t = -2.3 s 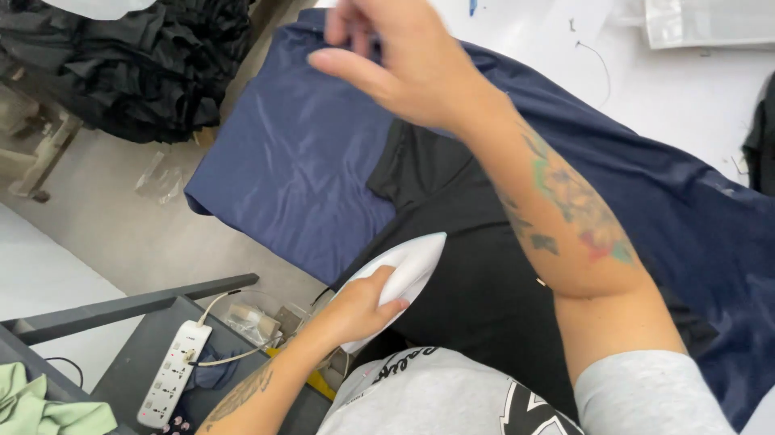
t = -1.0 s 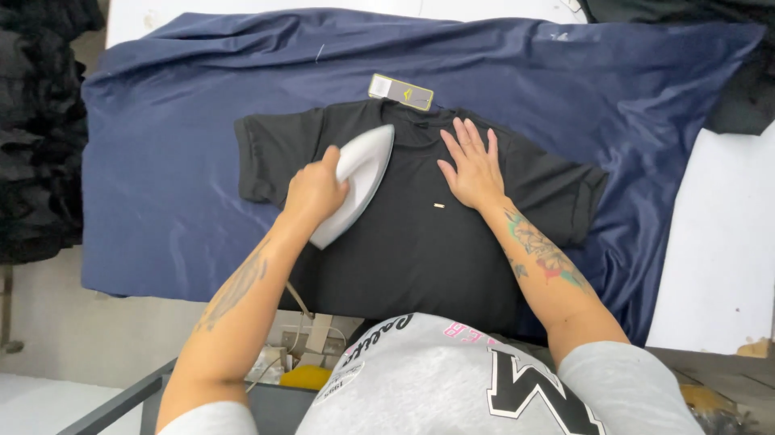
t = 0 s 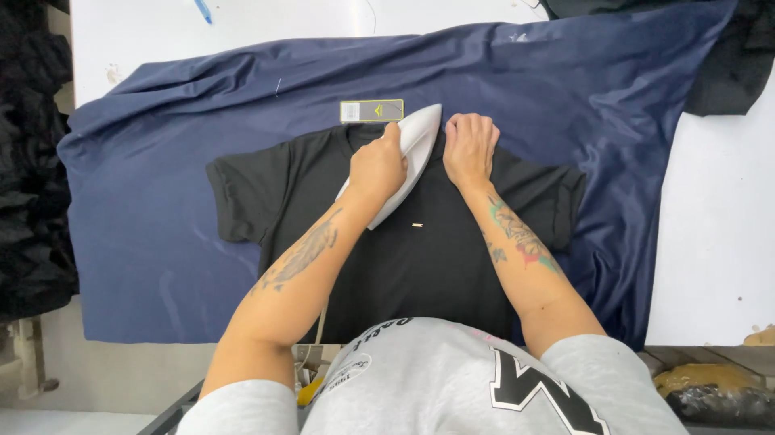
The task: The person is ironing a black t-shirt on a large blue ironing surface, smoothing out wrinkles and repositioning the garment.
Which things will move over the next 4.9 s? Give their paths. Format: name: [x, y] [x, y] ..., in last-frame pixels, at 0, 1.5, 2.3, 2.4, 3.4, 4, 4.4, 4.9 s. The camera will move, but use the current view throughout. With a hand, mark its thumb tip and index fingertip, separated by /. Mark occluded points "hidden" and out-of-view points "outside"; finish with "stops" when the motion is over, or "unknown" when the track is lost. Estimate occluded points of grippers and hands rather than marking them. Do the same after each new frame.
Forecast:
white electric iron: [400, 160] [308, 156] [442, 264] [459, 241] [518, 186] [522, 189] [538, 198] [549, 209]
left hand: [400, 164]/[390, 147] [294, 160]/[281, 149] [452, 274]/[433, 251] [469, 246]/[448, 226] [517, 182]/[528, 165] [531, 176]/[547, 181] [537, 192]/[547, 196] [542, 208]/[563, 203]
right hand: [449, 124]/[454, 130] [422, 125]/[439, 124] [561, 206]/[604, 192] [556, 214]/[590, 202] [554, 266]/[566, 270] [567, 277]/[569, 276] [625, 303]/[631, 306] [639, 314]/[635, 309]

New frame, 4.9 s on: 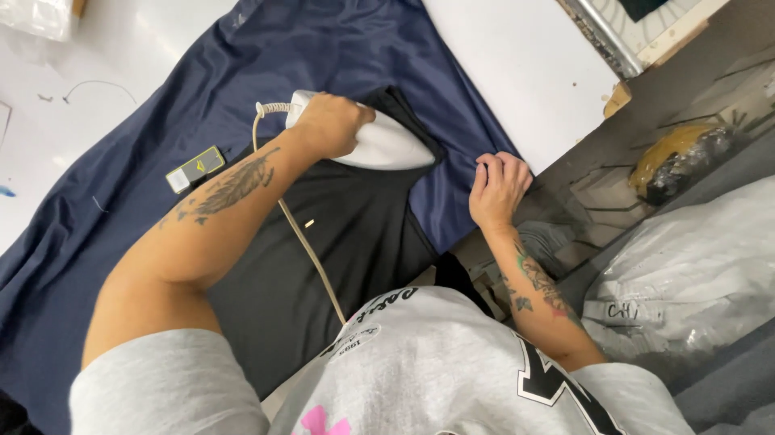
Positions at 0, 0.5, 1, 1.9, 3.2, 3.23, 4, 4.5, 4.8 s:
white electric iron: [361, 135] [376, 130] [375, 117] [264, 224] [323, 295] [326, 296] [337, 305] [359, 283] [355, 286]
left hand: [352, 139]/[368, 122] [372, 125]/[384, 119] [369, 106]/[378, 100] [273, 224]/[246, 208] [341, 309]/[320, 300] [343, 313]/[321, 303] [365, 317]/[343, 304] [381, 287]/[361, 277] [381, 290]/[363, 276]
right hand: [481, 165]/[480, 163] [488, 164]/[482, 164] [486, 166]/[480, 163] [398, 144]/[417, 123] [400, 159]/[410, 145] [408, 183]/[421, 178] [458, 275]/[473, 286] [462, 260]/[466, 263] [444, 262]/[448, 258]

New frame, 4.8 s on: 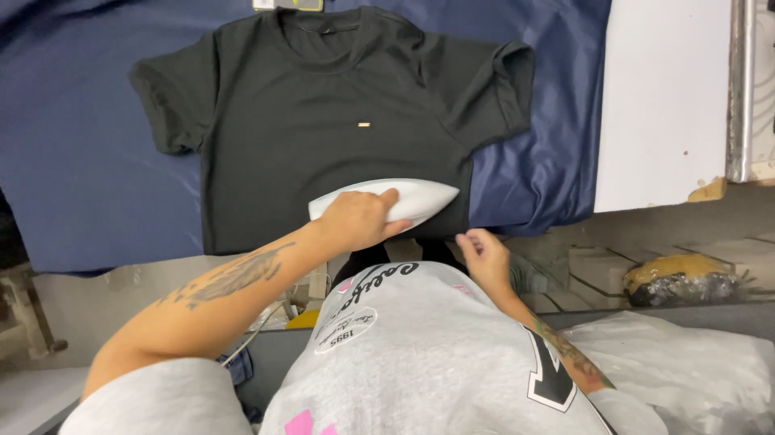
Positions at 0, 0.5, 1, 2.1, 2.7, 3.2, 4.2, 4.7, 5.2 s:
white electric iron: [384, 205] [260, 224] [188, 203] outside outside stops
black t-shirt: [337, 147] [337, 147] [337, 147] [337, 147] [345, 142] [340, 147] [332, 17] [321, 62] [326, 70]
left hand: [409, 223]/[395, 202] [276, 233]/[259, 223] [209, 195]/[195, 196] [52, 194]/[33, 202] [136, 166]/[135, 169] [223, 181]/[222, 185] [198, 86]/[183, 93] [201, 175]/[181, 166] [208, 184]/[206, 178]
right hand: [466, 237]/[471, 236] [364, 172]/[367, 133] [351, 169]/[353, 124] [446, 192]/[474, 180] [460, 193]/[482, 184] [420, 167]/[431, 166] [451, 77]/[488, 62] [429, 153]/[441, 125] [358, 177]/[361, 180]

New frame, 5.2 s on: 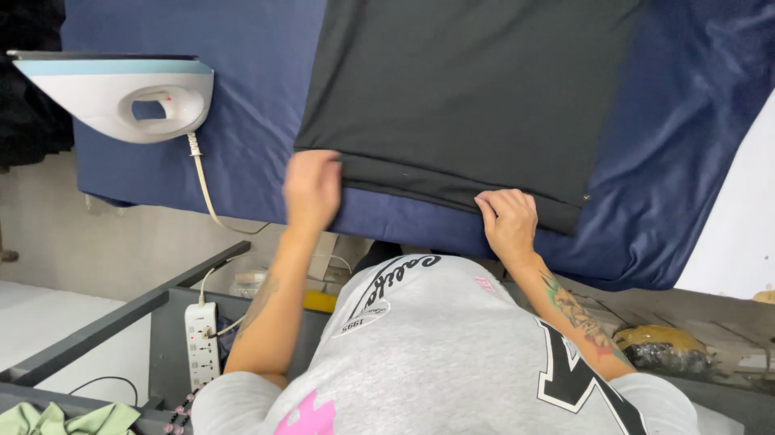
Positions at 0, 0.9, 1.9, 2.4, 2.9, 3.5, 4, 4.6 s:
white electric iron: [127, 97] [127, 97] [127, 97] [127, 97] [156, 49] [582, 89] [602, 146] [539, 207]
black t-shirt: [466, 79] [466, 72] [467, 62] [478, 53] stops
left hand: [333, 164]/[336, 157] [402, 156]/[406, 155] [302, 172]/[309, 168] [182, 150]/[143, 160] [171, 96]/[154, 102] [597, 77]/[564, 61] [611, 141]/[579, 121] [538, 224]/[525, 199]
right hand: [478, 197]/[480, 201] [533, 199]/[534, 202] [570, 226]/[561, 225] [425, 195]/[423, 191] [529, 197]/[535, 196] [569, 219]/[580, 231] [568, 226]/[577, 245] [575, 233]/[577, 244]

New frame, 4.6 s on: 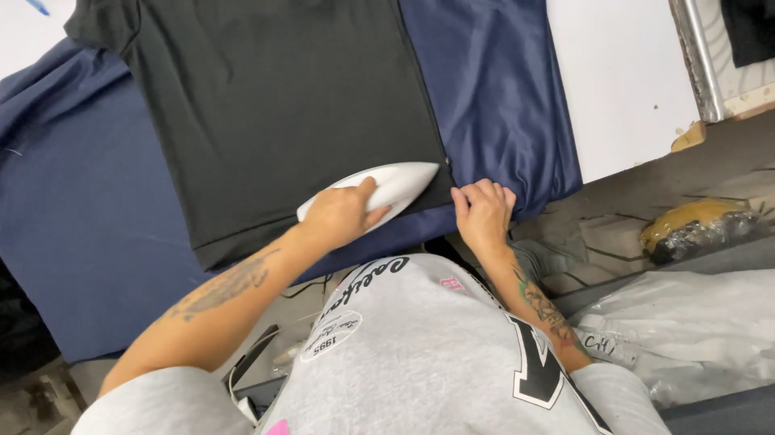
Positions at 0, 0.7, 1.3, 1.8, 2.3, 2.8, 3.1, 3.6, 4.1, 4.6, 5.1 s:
white electric iron: [369, 196] [382, 203] [246, 231] [163, 229] [108, 169] [94, 142] [113, 192] [59, 288] outside stops
black t-shirt: [285, 91] [285, 91] [285, 91] [285, 91] [285, 91] [285, 91] [285, 91] [285, 91] [286, 90] [264, 76] [329, 15]
left hand: [385, 208]/[371, 191] [400, 218]/[398, 195] [276, 247]/[272, 230] [195, 223]/[174, 221] [154, 154]/[130, 162] [126, 111]/[110, 120] [169, 150]/[151, 153] [135, 251]/[118, 250] [203, 228]/[165, 214] [293, 49]/[301, 40] unknown
right hand: [455, 189]/[464, 198] [514, 135]/[501, 150] [368, 185]/[367, 147] [344, 209]/[336, 164] [343, 210]/[333, 166] [342, 211]/[334, 168] [344, 210]/[334, 168] [384, 185]/[388, 148] [452, 152]/[457, 147] [305, 166]/[309, 131] [452, 17]/outside

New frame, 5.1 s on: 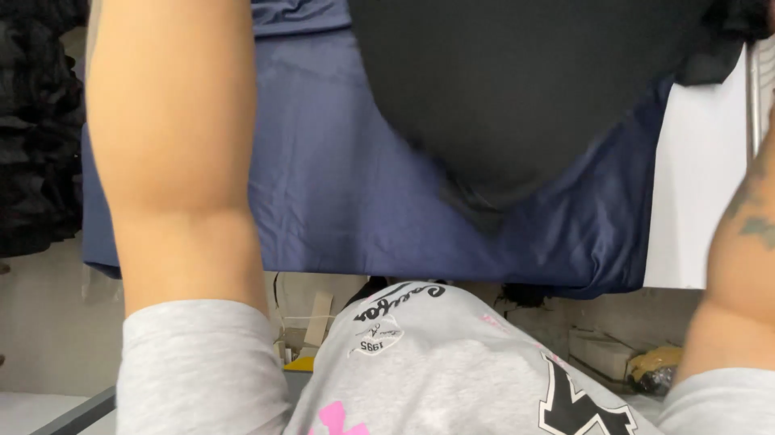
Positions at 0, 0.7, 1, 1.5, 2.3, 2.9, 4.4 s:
white electric iron: [206, 141] [206, 141] [206, 141] [358, 159] [496, 216] [310, 203] [309, 99]
black t-shirt: [509, 73] [408, 109] [414, 122] stops
right hand: [685, 116]/[696, 101] [537, 224]/[508, 204] [509, 233]/[531, 213] [511, 242]/[523, 243] [527, 256]/[524, 262] [435, 218]/[447, 184] [445, 226]/[456, 187]

